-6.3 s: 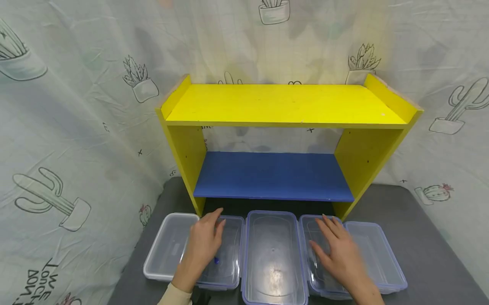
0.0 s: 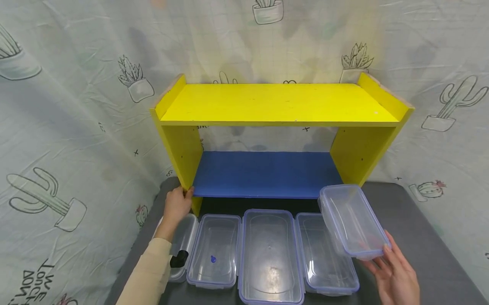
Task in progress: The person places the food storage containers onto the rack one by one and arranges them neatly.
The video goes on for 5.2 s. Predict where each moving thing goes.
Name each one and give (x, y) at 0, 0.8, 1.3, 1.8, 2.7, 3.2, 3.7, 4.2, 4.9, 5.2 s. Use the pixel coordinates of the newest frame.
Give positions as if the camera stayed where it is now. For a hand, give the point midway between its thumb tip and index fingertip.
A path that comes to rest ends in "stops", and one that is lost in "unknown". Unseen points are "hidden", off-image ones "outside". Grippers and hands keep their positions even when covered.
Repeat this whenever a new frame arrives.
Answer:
small clear container with blue-rimmed lid: (352, 221) (347, 212) (343, 208) (341, 201) (337, 191) (335, 186) (333, 182) (333, 181) (331, 176) (329, 173)
right hand: (385, 241) (375, 228) (371, 223) (366, 215) (359, 204) (355, 199) (353, 195) (354, 200) (330, 204) (327, 201)

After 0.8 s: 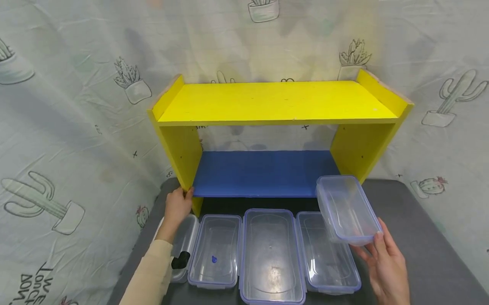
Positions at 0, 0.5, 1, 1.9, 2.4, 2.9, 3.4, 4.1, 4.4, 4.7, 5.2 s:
small clear container with blue-rimmed lid: (348, 210) (343, 206) (341, 199) (337, 189) (335, 184) (333, 180) (333, 180) (331, 174) (329, 171) (328, 168) (327, 164)
right hand: (376, 225) (372, 220) (367, 212) (359, 202) (356, 197) (353, 192) (354, 197) (330, 202) (327, 199) (326, 195) (326, 191)

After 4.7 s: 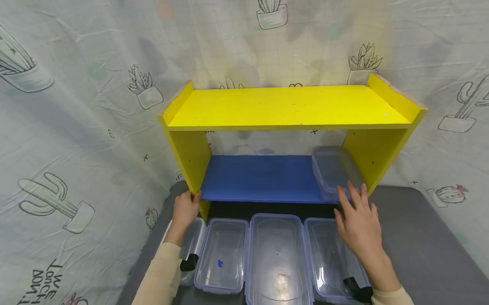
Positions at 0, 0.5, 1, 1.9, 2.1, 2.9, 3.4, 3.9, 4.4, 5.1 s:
right hand: (336, 201) (336, 197) (336, 194) (352, 215) (353, 226) (349, 246) (353, 256) (353, 262) (356, 262) (364, 269)

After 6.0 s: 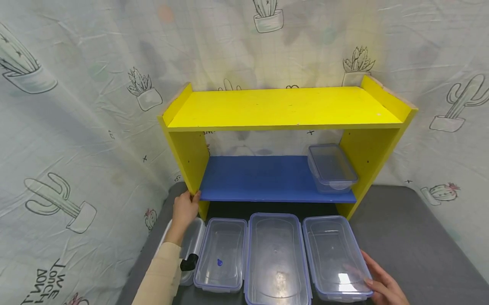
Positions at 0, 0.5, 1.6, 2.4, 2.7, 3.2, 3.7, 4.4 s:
medium clear container with blue-rimmed lid: (336, 258) (337, 254) (334, 244) (319, 236) (312, 234) (308, 226) (305, 218) (301, 207)
right hand: (362, 268) (365, 266) (363, 254) (349, 244) (342, 240) (337, 235) (334, 227) (330, 216)

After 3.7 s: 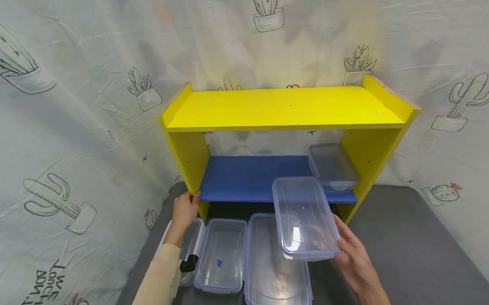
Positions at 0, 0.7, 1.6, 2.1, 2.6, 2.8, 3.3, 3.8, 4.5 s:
medium clear container with blue-rimmed lid: (306, 219) (302, 208) (299, 196) (297, 192) (297, 189) (297, 189) (297, 190) (296, 186) (295, 180)
right hand: (334, 228) (330, 217) (326, 207) (325, 204) (328, 204) (332, 206) (291, 215) (291, 211) (289, 203)

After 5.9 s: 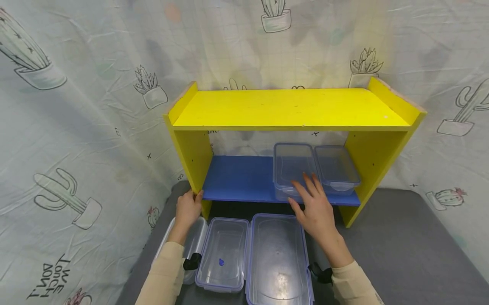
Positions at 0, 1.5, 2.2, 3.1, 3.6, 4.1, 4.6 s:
right hand: (289, 193) (302, 221) (305, 237) (303, 253) (299, 263) (302, 264) (304, 263)

